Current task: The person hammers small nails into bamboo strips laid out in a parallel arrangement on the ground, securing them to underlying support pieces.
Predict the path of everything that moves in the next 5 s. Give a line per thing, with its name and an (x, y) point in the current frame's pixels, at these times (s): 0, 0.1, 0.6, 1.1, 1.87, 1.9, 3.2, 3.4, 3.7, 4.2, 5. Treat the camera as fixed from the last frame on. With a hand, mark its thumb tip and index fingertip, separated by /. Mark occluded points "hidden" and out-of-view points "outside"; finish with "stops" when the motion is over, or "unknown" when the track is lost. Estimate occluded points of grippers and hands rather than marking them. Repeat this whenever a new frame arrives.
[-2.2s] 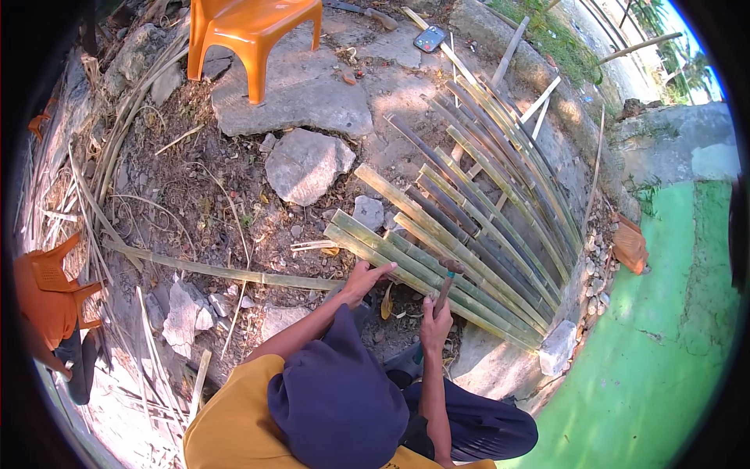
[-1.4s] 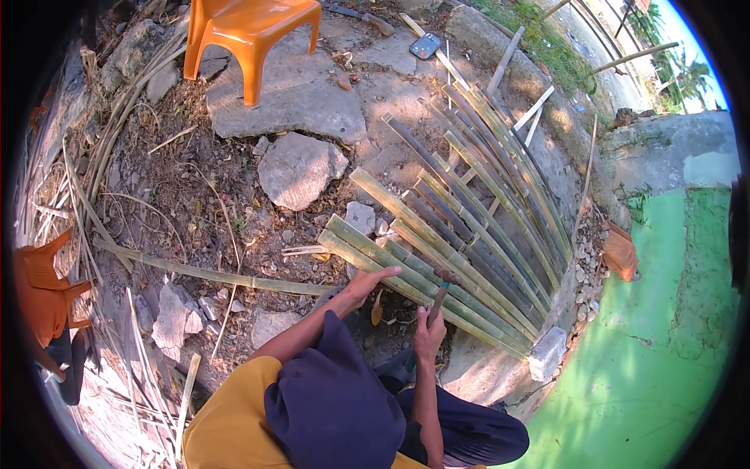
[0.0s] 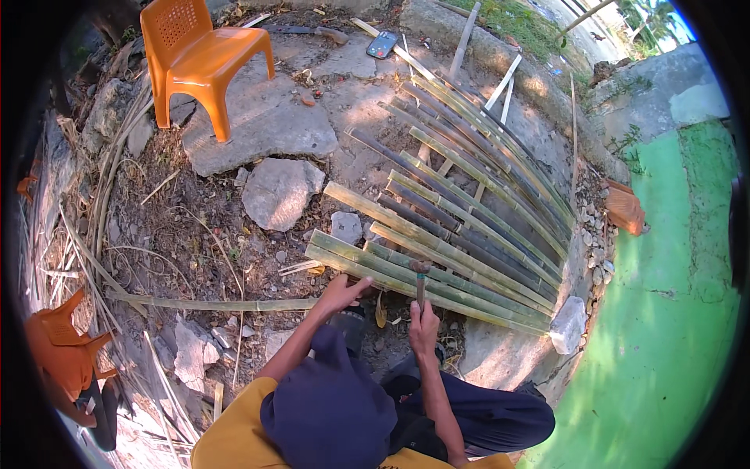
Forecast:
hammer with teal handle: (421, 298) (423, 297) (402, 289) (396, 287) (395, 286) (396, 283) (437, 292) (435, 292) (437, 291) (426, 292) (429, 290)
bamboo slat panel: (463, 219) (463, 219) (463, 219) (463, 219) (463, 219) (463, 219) (469, 220) (473, 219) (471, 220) (460, 202) (460, 206)
left hand: (369, 277)/(364, 278) (365, 283)/(358, 282) (375, 237)/(367, 234) (375, 236)/(366, 240) (375, 231)/(365, 243) (374, 231)/(364, 243) (392, 250)/(369, 241) (402, 252)/(374, 242) (396, 249)/(368, 239) (373, 222)/(350, 207) (381, 236)/(363, 223)
right hand: (417, 299)/(417, 306) (416, 299)/(417, 306) (401, 293)/(402, 294) (392, 293)/(397, 293) (390, 292)/(396, 293) (389, 291)/(396, 291) (432, 291)/(425, 298) (430, 293)/(424, 299) (431, 291)/(427, 296) (420, 292)/(417, 296) (422, 288)/(420, 292)

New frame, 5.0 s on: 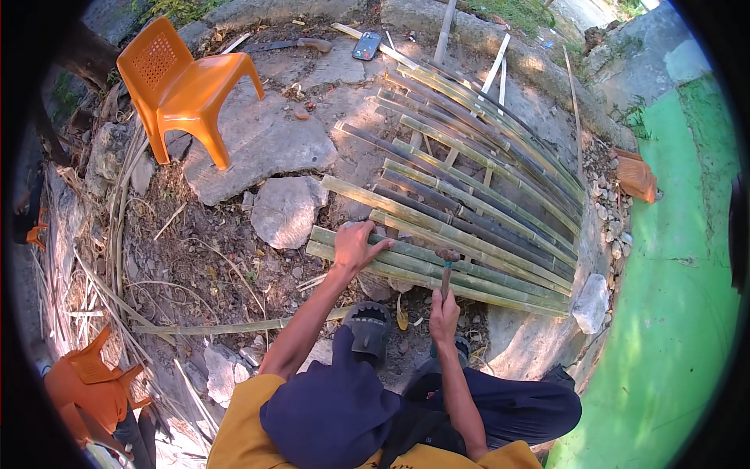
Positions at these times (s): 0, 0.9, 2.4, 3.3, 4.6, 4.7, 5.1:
hammer with teal handle: (445, 287) (402, 272) (441, 276) (423, 279) (520, 287) (532, 291) (506, 294)
left hand: (391, 239)/(372, 229) (374, 229)/(368, 233) (379, 264)/(376, 268) (396, 264)/(392, 263) (398, 265)/(391, 259) (396, 264)/(389, 258) (387, 263)/(381, 258)
right hand: (438, 286)/(437, 290) (401, 277)/(408, 276) (436, 279)/(431, 286) (420, 282)/(422, 285) (517, 285)/(506, 298) (528, 288)/(517, 300) (504, 290)/(496, 304)

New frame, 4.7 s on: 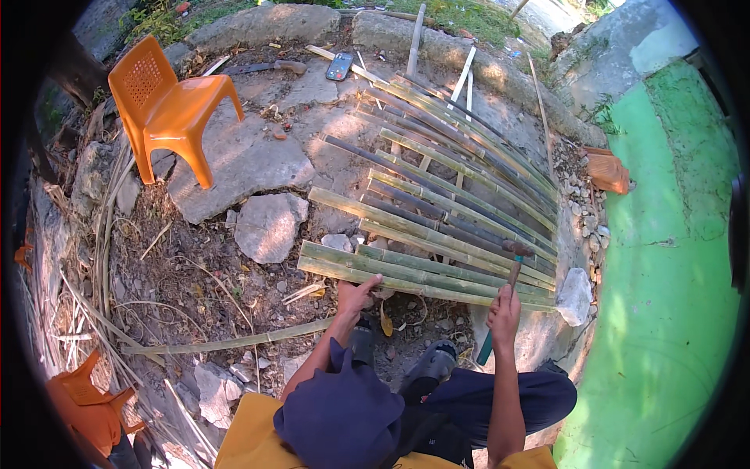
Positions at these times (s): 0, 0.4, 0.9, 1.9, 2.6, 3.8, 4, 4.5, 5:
hammer with teal handle: (511, 285) (484, 291) (565, 304) (596, 302) (593, 299) (560, 325) (497, 358) hidden hidden
narrow pale bamboo strip: (462, 257) (462, 257) (462, 257) (462, 257) (455, 267) (474, 270) (470, 274) (479, 271) (472, 270)
left hand: (377, 273)/(370, 268) (368, 273)/(362, 269) (363, 290)/(353, 269) (360, 241)/(353, 221) (352, 238)/(350, 231) (333, 277)/(360, 229) (329, 276)/(358, 228) (328, 273)/(354, 226) (331, 278)/(353, 232)
right hand: (506, 282)/(497, 295) (483, 287)/(476, 301) (560, 304)/(554, 317) (588, 299)/(581, 307) (588, 296)/(582, 306) (548, 328)/(548, 330) (490, 361)/(492, 364) (546, 382)/(549, 383) (532, 379)/(533, 380)

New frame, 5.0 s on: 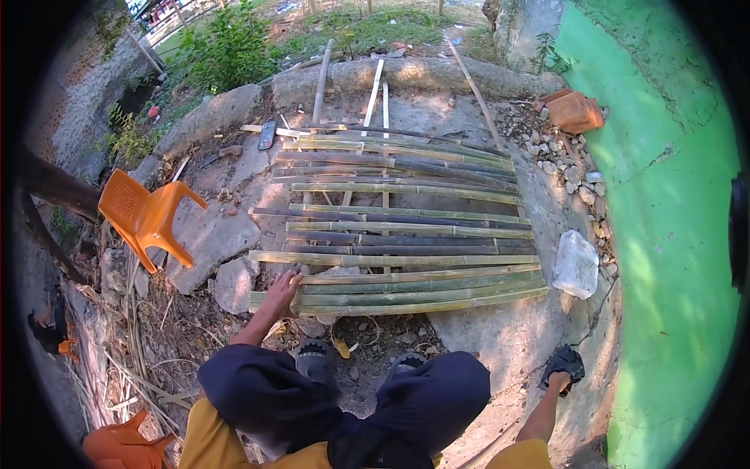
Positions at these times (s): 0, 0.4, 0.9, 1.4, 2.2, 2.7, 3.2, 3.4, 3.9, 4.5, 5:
narrow pale bamboo strip: (422, 276) (417, 274) (416, 274) (403, 275) (409, 279) (413, 281) (413, 281) (413, 282) (421, 281) stops
small metal nail: hidden hidden hidden (487, 280) (314, 277) (315, 282) (312, 280) (306, 280) stops
left hand: (292, 316)/(296, 273) (292, 314)/(297, 271) (290, 315)/(293, 271) (297, 274)/(297, 269) (308, 315)/(299, 271) (301, 320)/(300, 276) (309, 299)/(299, 272) (301, 283)/(301, 273) stops
right hand: (556, 368)/(558, 369) (568, 367)/(568, 368) (580, 367)/(582, 369) (495, 257)/(495, 251) (316, 274)/(320, 272) (317, 281)/(320, 279) (316, 277)/(315, 275) (313, 278)/(311, 275) (312, 278)/(307, 273) (310, 281)/(306, 275) (307, 282)/(303, 274)

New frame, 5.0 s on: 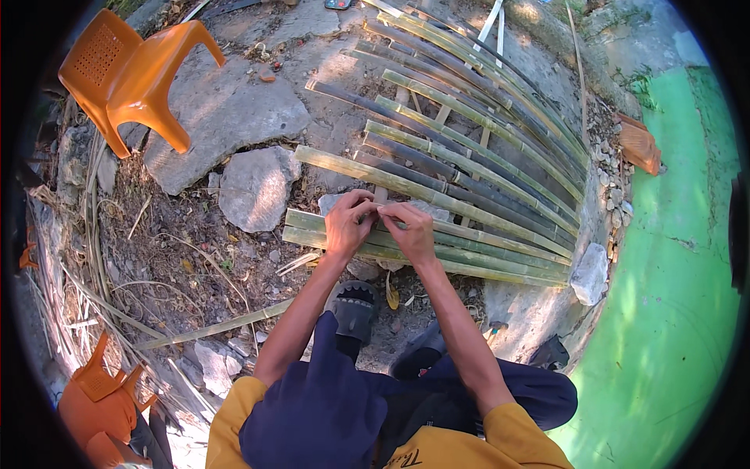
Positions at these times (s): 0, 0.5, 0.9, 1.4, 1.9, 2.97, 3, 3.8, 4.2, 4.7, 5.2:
hammer with teal handle: (497, 328) (497, 328) (505, 345) (412, 250) (408, 245) (414, 246) (410, 249) (402, 245) (406, 248) (399, 248) (397, 246)
right hand: (384, 214)/(383, 203) (504, 332)/(513, 332) (500, 337)/(503, 338) (418, 253)/(419, 242) (406, 249)/(412, 234) (416, 250)/(419, 240) (411, 252)/(415, 242) (400, 249)/(408, 235) stops

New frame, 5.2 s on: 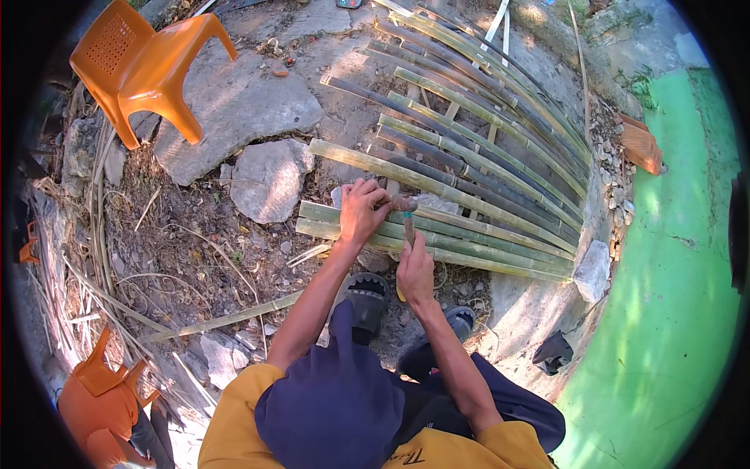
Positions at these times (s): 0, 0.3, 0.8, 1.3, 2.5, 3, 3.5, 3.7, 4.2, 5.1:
hammer with teal handle: (410, 234) (417, 235) (411, 234) (417, 239) (421, 240) (416, 235) (413, 234) (432, 241) (409, 233) (421, 238)
left hand: (393, 203)/(388, 200) (393, 204)/(387, 201) (392, 204)/(387, 201) (391, 204)/(386, 203) (394, 204)/(387, 201) (394, 204)/(387, 202) (393, 206)/(385, 205) (393, 204)/(386, 202) (393, 204)/(386, 202) (357, 229)/(377, 186)

